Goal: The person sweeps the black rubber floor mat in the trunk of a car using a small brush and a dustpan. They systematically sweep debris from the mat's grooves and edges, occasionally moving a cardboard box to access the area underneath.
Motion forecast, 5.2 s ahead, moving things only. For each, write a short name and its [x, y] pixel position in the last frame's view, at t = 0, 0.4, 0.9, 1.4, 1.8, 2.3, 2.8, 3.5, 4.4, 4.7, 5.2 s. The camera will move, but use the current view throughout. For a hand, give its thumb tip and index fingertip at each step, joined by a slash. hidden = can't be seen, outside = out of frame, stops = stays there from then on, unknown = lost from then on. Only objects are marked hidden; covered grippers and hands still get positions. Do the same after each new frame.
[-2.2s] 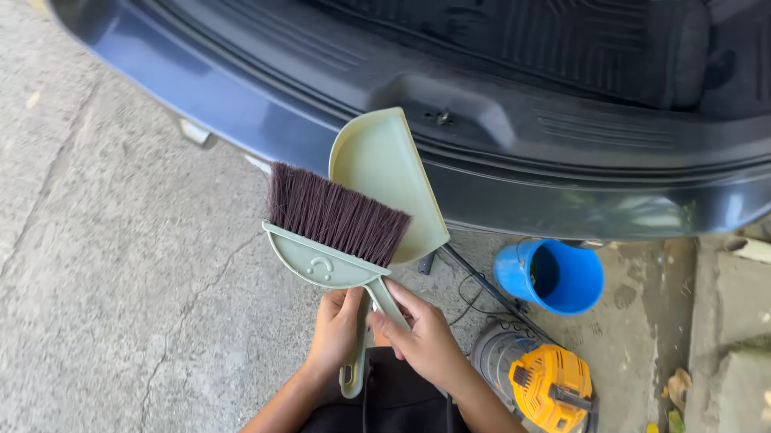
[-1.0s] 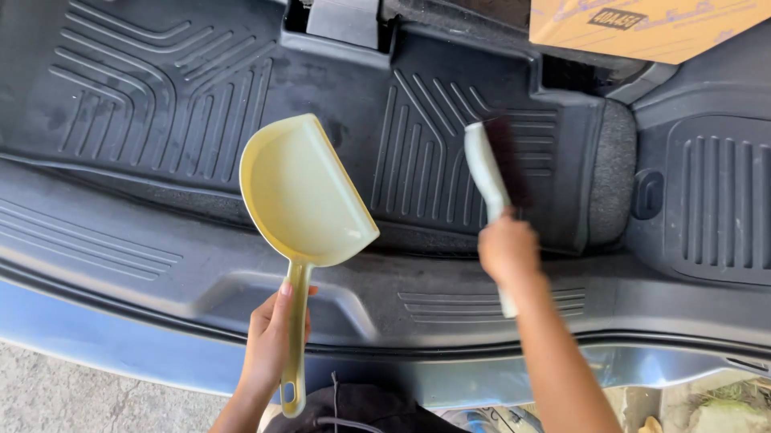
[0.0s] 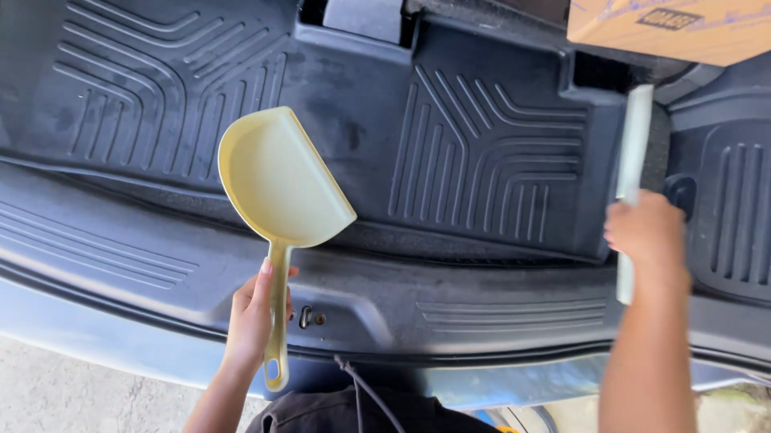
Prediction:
pale yellow-green dustpan: [283, 196] [301, 188] [328, 185] [333, 200] [290, 217] [219, 231] [104, 171] [48, 161] outside outside outside
pale green hand brush with dark bristles: [632, 162] [486, 204] [470, 226] [457, 203] [533, 166] [528, 133] [495, 110] [304, 82] [240, 25] [124, 153] [128, 74]
left hand: [266, 262]/[300, 276] [284, 251]/[316, 267] [308, 247]/[336, 264] [316, 262]/[344, 276] [279, 284]/[316, 293] [214, 303]/[256, 311] [92, 253]/[150, 263] [29, 237]/[94, 248] outside/[56, 228] outside/[21, 246] outside/[40, 281]
right hand: [614, 206]/[613, 220] [502, 273]/[500, 242] [485, 292]/[482, 259] [452, 255]/[471, 230] [521, 207]/[530, 214] [522, 171]/[526, 174] [492, 157]/[500, 171] [317, 133]/[335, 111] [269, 74]/[287, 78] [163, 198]/[173, 165] [157, 119]/[176, 93]

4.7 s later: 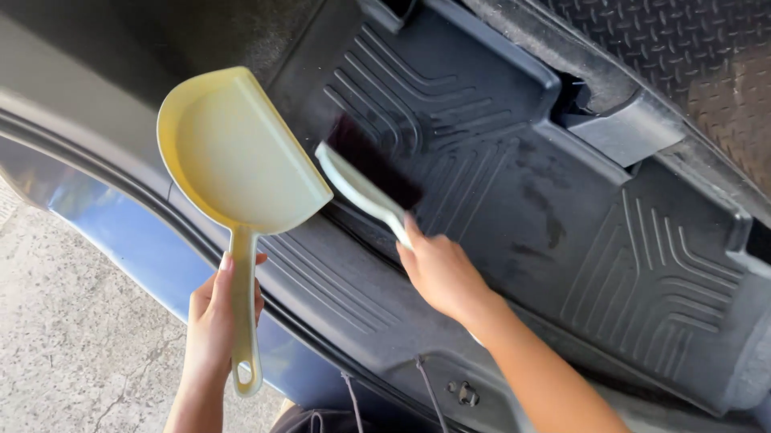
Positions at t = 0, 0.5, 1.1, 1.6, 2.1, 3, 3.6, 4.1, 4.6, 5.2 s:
pale yellow-green dustpan: [242, 172] [237, 210] [207, 200] [186, 193] [277, 210] [387, 241] [440, 240] [513, 251] [536, 261] [570, 278]
pale green hand brush with dark bristles: [371, 192] [384, 114] [305, 179] [327, 223] [407, 270] [601, 288] [723, 253] [683, 304] [624, 358] [654, 373]
left hand: [227, 252]/[272, 260] [222, 294]/[267, 294] [203, 291]/[250, 293] [190, 290]/[236, 286] [245, 284]/[283, 294] [350, 310]/[367, 315] [407, 312]/[419, 316] [488, 313]/[491, 318] [514, 321]/[509, 327] [546, 338]/[537, 343]
right hand: [401, 250]/[405, 215] [398, 165]/[410, 141] [367, 221]/[358, 194] [384, 270]/[378, 235] [457, 340]/[453, 302] [608, 345]/[614, 324] [716, 295]/[717, 294] [709, 376]/[706, 343] [670, 428]/[647, 385] outside/[667, 426]

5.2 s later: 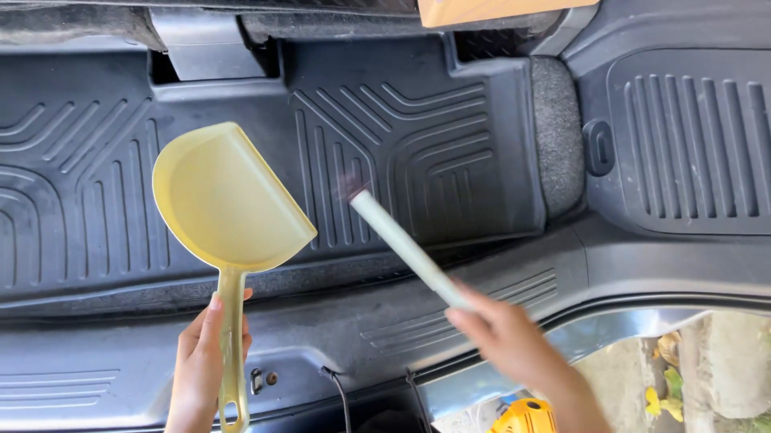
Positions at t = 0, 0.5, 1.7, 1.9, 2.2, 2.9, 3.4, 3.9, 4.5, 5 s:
pale yellow-green dustpan: [230, 216] [226, 219] outside outside outside outside outside outside outside outside
pale green hand brush with dark bristles: [401, 243] [363, 271] [203, 332] [373, 207] [217, 356] [239, 185] [148, 251] [57, 360] [164, 319] [97, 357]
left hand: [215, 293]/[254, 293] [218, 295]/[254, 293] [13, 425]/[81, 387] [12, 425]/[80, 393] outside/[37, 404] outside outside/[10, 388] outside/[22, 399] outside/[38, 406] outside
right hand: [454, 319]/[449, 282] [399, 339]/[399, 299] [274, 393]/[269, 352] [408, 282]/[416, 254] [285, 418]/[278, 377] [267, 247]/[274, 221] [196, 311]/[209, 267] [115, 407]/[138, 360] [216, 368]/[228, 327] [157, 402]/[163, 356]

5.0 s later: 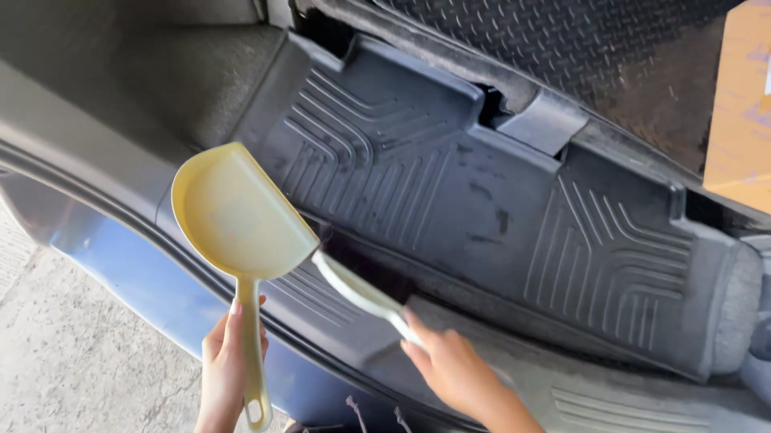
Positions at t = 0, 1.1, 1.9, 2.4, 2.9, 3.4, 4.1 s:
pale yellow-green dustpan: [242, 229] [258, 230] [284, 238] [283, 237] [288, 241] [284, 245] [216, 276]
pale green hand brush with dark bristles: [361, 286] [360, 229] [420, 158] [357, 189] [312, 141] [244, 196] [205, 173]
left hand: [237, 300]/[269, 300] [238, 296]/[275, 307] [249, 299]/[265, 336] [249, 301]/[265, 335] [260, 305]/[283, 323] [278, 306]/[279, 323] [194, 350]/[216, 377]
right hand: [406, 346]/[402, 311] [396, 275]/[398, 254] [448, 217]/[455, 189] [404, 243]/[398, 219] [359, 183]/[356, 192] [299, 226]/[283, 220] [265, 212]/[250, 195]

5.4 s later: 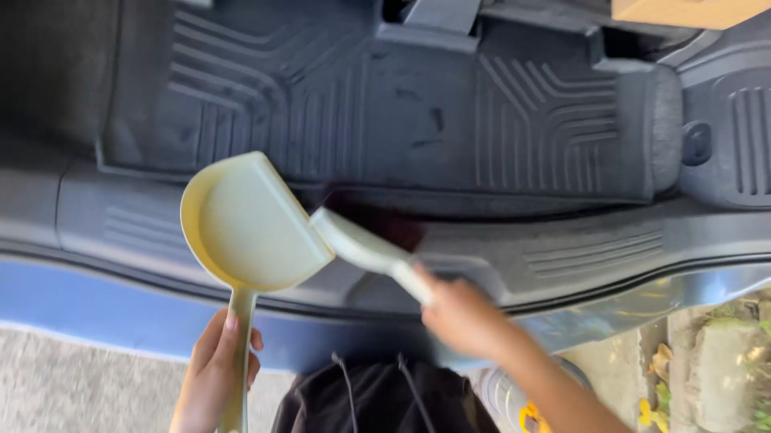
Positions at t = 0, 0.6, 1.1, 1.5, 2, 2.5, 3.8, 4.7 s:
pale yellow-green dustpan: [253, 238] [348, 233] [404, 219] [414, 214] [449, 206] [467, 218] [388, 252] [368, 131]
pale green hand brush with dark bristles: [373, 247] [695, 234] [663, 237] [486, 279] [571, 245] [597, 232] [492, 258] outside
left hand: [231, 312]/[253, 347] [321, 298]/[332, 330] [378, 285]/[388, 300] [398, 274]/[408, 289] [433, 263]/[440, 268] [454, 277]/[457, 275] [379, 324]/[389, 315] [360, 196]/[372, 196]
right hand: [431, 309]/[418, 262] [679, 272]/[686, 295] [678, 311]/[672, 294] [538, 354]/[522, 319] [589, 304]/[590, 282] [606, 291]/[595, 291] [524, 326]/[520, 290] [708, 21]/[688, 2]

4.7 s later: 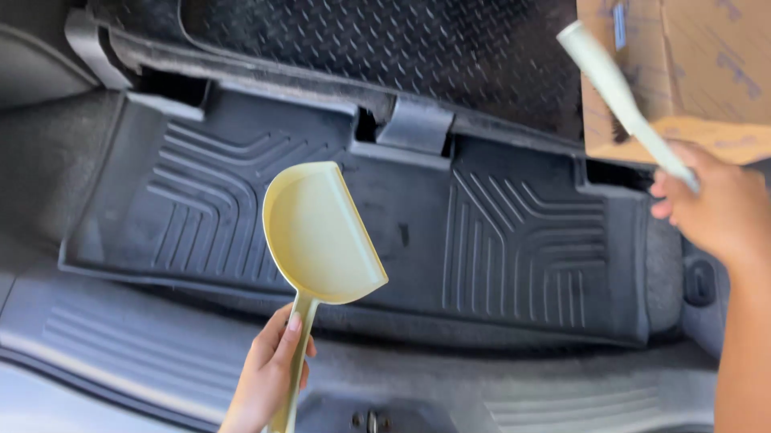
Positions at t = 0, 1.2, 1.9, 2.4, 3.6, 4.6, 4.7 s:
pale yellow-green dustpan: [319, 248] [313, 228] [281, 264] [185, 277] [61, 365] [88, 398] [84, 403]
pale green hand brush with dark bristles: [617, 96] [337, 198] [482, 187] [353, 157] [356, 225] [308, 332] [369, 316]
left hand: [296, 317]/[315, 313] [296, 278]/[315, 284] [265, 322]/[281, 345] [179, 351]/[208, 365] outside outside outside
right hand: [673, 178]/[653, 155] [427, 255]/[409, 218] [534, 265]/[531, 229] [410, 201]/[408, 189] [420, 301]/[413, 261] [391, 413]/[374, 355] [434, 391]/[430, 338]

